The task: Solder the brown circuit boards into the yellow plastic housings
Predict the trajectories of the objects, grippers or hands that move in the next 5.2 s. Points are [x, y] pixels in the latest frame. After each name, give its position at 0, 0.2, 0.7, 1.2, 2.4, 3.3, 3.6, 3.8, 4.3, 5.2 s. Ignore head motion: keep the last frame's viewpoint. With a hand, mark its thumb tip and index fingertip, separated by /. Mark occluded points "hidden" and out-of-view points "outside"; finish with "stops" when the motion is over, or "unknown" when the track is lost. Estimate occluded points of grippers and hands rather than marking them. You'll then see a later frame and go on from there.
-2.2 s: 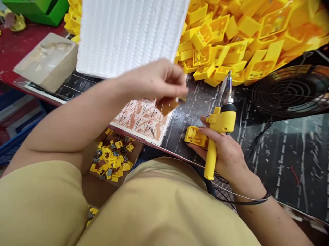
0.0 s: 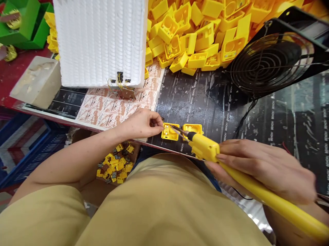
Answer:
yellow soldering gun: [206, 148] [212, 149] [214, 149] [217, 157] [232, 123] [236, 114] [248, 112] [248, 109] [242, 114] [233, 160]
yellow plastic housing: [170, 132] [170, 132] [170, 132] [170, 132] [170, 132] [170, 132] [170, 132] [170, 132] [170, 132] [179, 128]
brown circuit board with wires: hidden hidden hidden hidden hidden [177, 122] [200, 128] [202, 126] [171, 136] hidden
left hand: [161, 129]/[161, 131] [160, 129]/[161, 131] [162, 127]/[161, 128] [161, 130]/[159, 133] [163, 133]/[161, 135] [184, 114]/[187, 114] [194, 119]/[199, 125] [193, 125]/[202, 118] [196, 119]/[196, 123] [176, 124]/[173, 125]
right hand: [210, 162]/[221, 165] [221, 162]/[228, 167] [219, 161]/[230, 163] [221, 167]/[227, 159] [212, 146]/[207, 133] [188, 141]/[195, 131] [203, 135]/[223, 127] [205, 132]/[231, 122] [194, 143]/[215, 126] [240, 170]/[257, 159]

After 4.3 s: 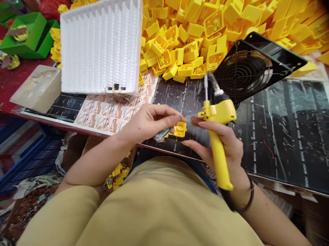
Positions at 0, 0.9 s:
yellow soldering gun: [218, 113] [215, 153]
left hand: [182, 119]/[184, 123] [169, 126]/[166, 127]
right hand: [183, 141]/[198, 124] [222, 163]/[231, 150]

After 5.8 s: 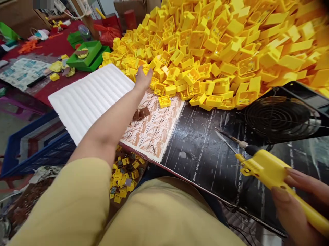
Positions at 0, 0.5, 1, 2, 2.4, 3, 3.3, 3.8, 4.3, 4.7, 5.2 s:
yellow soldering gun: hidden hidden [281, 154] [246, 152] [248, 156] [220, 148] [218, 148] [235, 150] [238, 147] [242, 143] [218, 150]
yellow plastic housing: hidden [192, 120] [192, 120] [218, 165] [218, 169] [218, 167] [218, 167] [217, 166] hidden hidden hidden
yellow plastic housing: hidden [177, 113] [186, 125] [194, 152] [193, 160] [200, 160] [199, 159] stops
yellow plastic housing: [164, 101] [164, 101] [164, 101] [164, 101] [169, 129] [171, 146] [177, 151] [174, 150] stops
yellow plastic housing: hidden [189, 109] [200, 118] [192, 124] stops
brown circuit board with wires: hidden hidden [146, 111] [146, 111] [146, 111] [146, 111] [146, 111] [147, 107] [186, 147] [204, 156] [159, 156]
left hand: [152, 71]/[149, 67] [180, 86]/[177, 83] [193, 115]/[198, 112] [192, 156]/[201, 152] [178, 137]/[187, 129] [164, 146]/[176, 151] [175, 155]/[184, 144] [147, 104]/[144, 103] [191, 137]/[182, 141] [188, 157]/[196, 140] [182, 148]/[181, 143]

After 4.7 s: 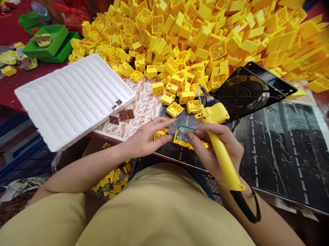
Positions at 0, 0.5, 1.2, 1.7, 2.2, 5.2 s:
yellow soldering gun: [213, 116] [196, 126] [202, 124] [205, 141] [207, 158] [226, 136]
yellow plastic housing: hidden hidden [199, 148] [206, 148] stops
yellow plastic housing: [180, 139] [180, 139] [186, 142] [191, 140] stops
yellow plastic housing: [160, 133] [160, 133] [174, 138] stops
brown circuit board with wires: [185, 133] [145, 141] hidden hidden hidden [160, 138]
left hand: [172, 137]/[178, 121] [164, 128]/[165, 126] [160, 133]/[161, 134] [168, 131]/[169, 132] [169, 132]/[169, 131] [138, 116]/[139, 112]
right hand: [188, 137]/[197, 130] [172, 150]/[179, 140] [181, 148]/[185, 137] unknown

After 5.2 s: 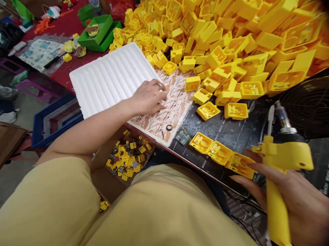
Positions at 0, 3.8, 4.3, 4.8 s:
yellow soldering gun: [282, 156] hidden hidden [273, 182]
yellow plastic housing: [201, 143] [198, 134] [199, 133] hidden
brown circuit board with wires: [182, 137] [188, 137] [189, 139] [193, 141]
left hand: [163, 110]/[165, 106] [198, 131]/[200, 136] [197, 130]/[197, 131] [209, 131]/[206, 131]

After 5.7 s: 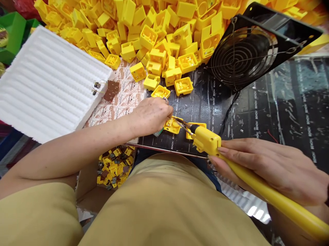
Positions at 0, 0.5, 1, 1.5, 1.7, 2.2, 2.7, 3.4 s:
yellow soldering gun: [207, 140] [235, 114] [221, 111] [200, 107] [203, 108] [193, 107] [192, 108] [198, 105]
yellow plastic housing: [195, 130] [195, 130] [191, 130] [178, 127] [178, 128] [171, 128] [165, 128] [169, 125]
yellow plastic housing: [173, 124] [173, 124] [127, 158] hidden hidden hidden hidden hidden
yellow plastic housing: hidden [159, 118] [112, 157] hidden hidden hidden hidden hidden
yellow plastic housing: [161, 93] [161, 93] [161, 93] [158, 101] [160, 123] stops
brown circuit board with wires: [158, 132] [156, 129] [99, 160] hidden hidden hidden hidden hidden
brown circuit board with wires: [114, 87] [114, 87] [114, 87] [114, 87] [114, 87] [114, 88] [141, 102] [163, 135]
left hand: [164, 115]/[163, 117] [164, 108]/[163, 110] [116, 165]/[135, 153] [159, 110]/[164, 102] [158, 131]/[165, 120] [112, 84]/[110, 83] [140, 98]/[142, 91] [159, 120]/[160, 121]
right hand: [213, 157]/[218, 157] [214, 139]/[210, 128] [192, 138]/[196, 127] [181, 135]/[182, 121] [182, 135]/[182, 120] [173, 135]/[174, 118] [164, 133]/[157, 126] [172, 140]/[182, 128]

